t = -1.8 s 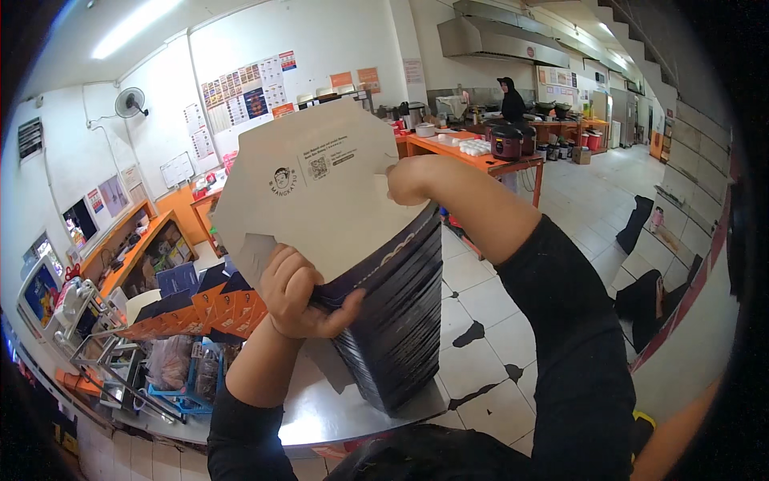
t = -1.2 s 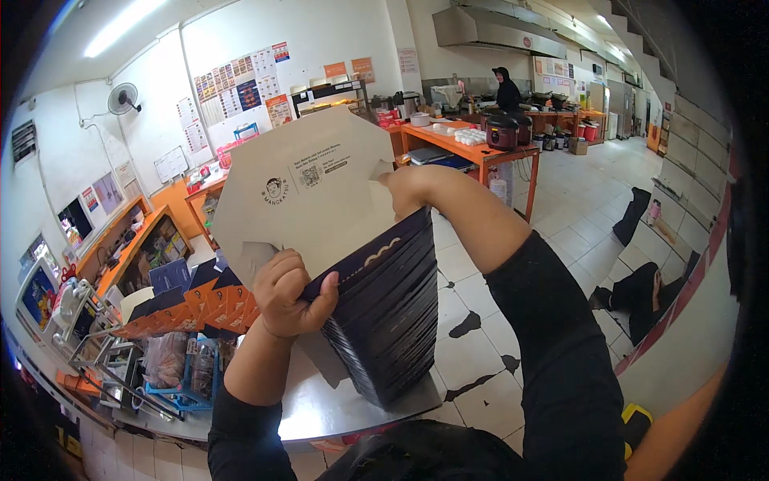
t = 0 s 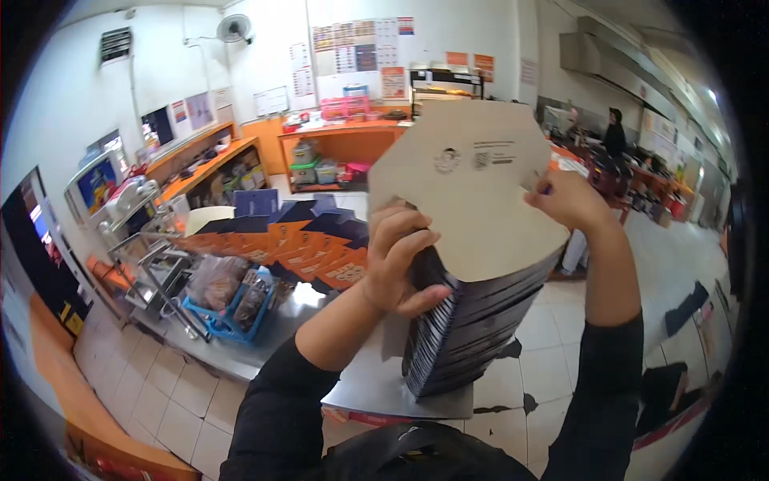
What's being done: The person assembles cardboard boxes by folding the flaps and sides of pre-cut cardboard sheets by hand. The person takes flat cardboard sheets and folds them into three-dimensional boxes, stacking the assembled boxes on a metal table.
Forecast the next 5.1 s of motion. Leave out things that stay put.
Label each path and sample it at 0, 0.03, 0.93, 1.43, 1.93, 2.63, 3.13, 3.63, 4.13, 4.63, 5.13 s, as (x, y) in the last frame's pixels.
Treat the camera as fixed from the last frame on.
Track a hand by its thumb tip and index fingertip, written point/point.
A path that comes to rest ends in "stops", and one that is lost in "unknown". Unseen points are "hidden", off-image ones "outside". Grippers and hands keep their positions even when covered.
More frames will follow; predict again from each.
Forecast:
navy and orange cardboard box: (475, 204) (476, 202) (489, 211) (489, 211) (489, 211) (474, 196) (480, 208) (464, 211) (461, 212) hidden hidden
navy and orange cardboard box: (204, 222) (204, 222) (197, 224) (170, 103) (285, 130) (636, 73) (613, 93) (507, 93) (484, 115) (448, 161) (442, 174)
left hand: (451, 283)/(433, 235) (438, 280)/(419, 233) (171, 229)/(174, 226) (121, 169)/(121, 156) (189, 106)/(201, 94) (402, 229)/(427, 233) (406, 226)/(430, 231) (447, 315)/(467, 256) (478, 280)/(446, 276) (467, 302)/(450, 269) (443, 297)/(439, 263)
right hand: (531, 199)/(543, 190) (533, 195)/(545, 188) (530, 245)/(557, 218) (361, 156)/(359, 36) (304, 88)/(330, 119) unknown

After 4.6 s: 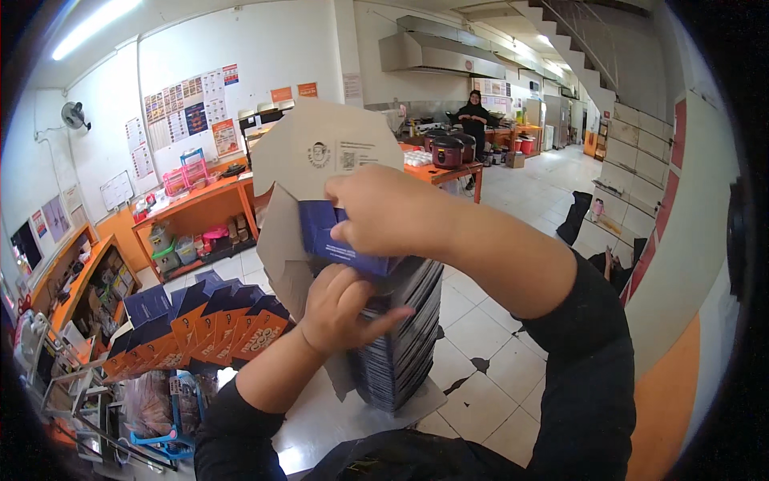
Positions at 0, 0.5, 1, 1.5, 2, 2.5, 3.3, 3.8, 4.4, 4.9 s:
navy and orange cardboard box: (342, 192) (338, 206) (335, 208) (357, 212) (357, 217) (360, 219) (351, 219) (351, 219) (351, 219) hidden
navy and orange cardboard box: hidden hidden hidden hidden hidden hidden (134, 331) (80, 193) (398, 101) (337, 181)
left hand: (401, 306)/(373, 286) (379, 312)/(364, 285) (371, 309)/(362, 289) (411, 310)/(381, 259) (400, 288)/(368, 283) (398, 291)/(369, 271) (118, 361)/(108, 343) (37, 274)/(43, 251) (249, 148)/(231, 108) (372, 289)/(374, 277)
right hand: (339, 235)/(342, 204) (369, 257)/(359, 228) (374, 294)/(368, 263) (395, 198)/(406, 185) (414, 208)/(407, 189) (415, 208)/(405, 188) (413, 144)/(418, 151) (378, 152)/(362, 103) (429, 119)/(432, 97) (353, 218)/(362, 200)

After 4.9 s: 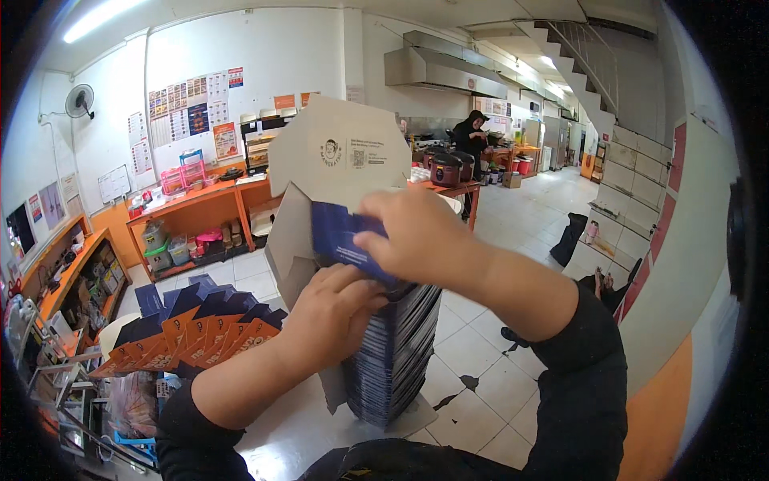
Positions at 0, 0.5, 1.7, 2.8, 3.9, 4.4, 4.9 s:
navy and orange cardboard box: (348, 192) (359, 209) (360, 227) (373, 230) (373, 230) (373, 230) hidden
navy and orange cardboard box: (117, 340) (117, 340) (117, 340) (103, 328) (373, 100) (330, 157) (333, 216)
left hand: (375, 304)/(377, 292) (377, 306)/(380, 297) (401, 294)/(386, 288) (70, 348)/(71, 346) (311, 60)/(315, 55) (368, 239)/(366, 214) (382, 291)/(388, 279)
right hand: (362, 231)/(371, 214) (368, 269)/(376, 257) (390, 211)/(401, 205) (423, 143)/(432, 149) (624, 53)/(582, 34) (489, 116)/(465, 105) (398, 250)/(404, 232)

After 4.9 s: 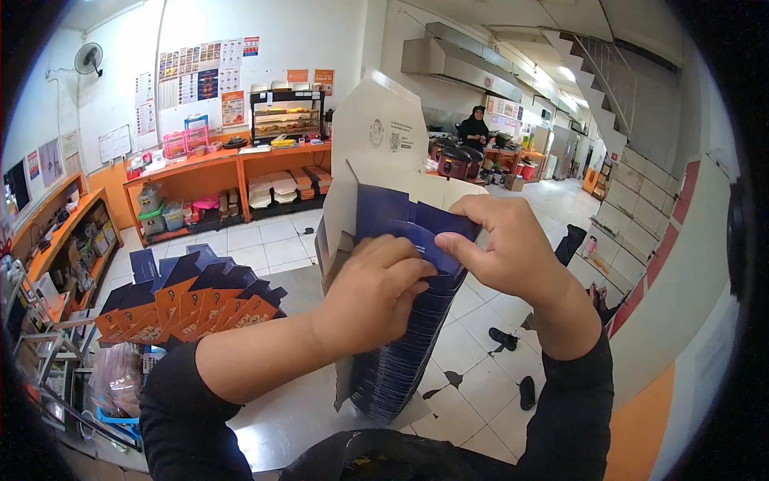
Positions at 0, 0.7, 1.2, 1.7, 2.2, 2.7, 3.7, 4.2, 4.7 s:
navy and orange cardboard box: (396, 192) (406, 198) (419, 202) (415, 201) (385, 204) (385, 204) hidden hidden hidden
navy and orange cardboard box: hidden hidden (112, 318) (112, 318) (112, 311) (185, 89) (454, 169) (431, 182) (419, 189)
left hand: (418, 280)/(428, 269) (419, 287)/(418, 271) (422, 288)/(423, 281) (421, 321)/(426, 293) (95, 318)/(96, 307) (49, 85)/(62, 69) (431, 267)/(439, 256) (423, 272)/(430, 255) (421, 267)/(423, 261)
right hand: (446, 239)/(452, 221) (458, 269)/(459, 257) (434, 202)/(431, 181) (447, 183)/(440, 156) (518, 168)/(514, 143) unknown

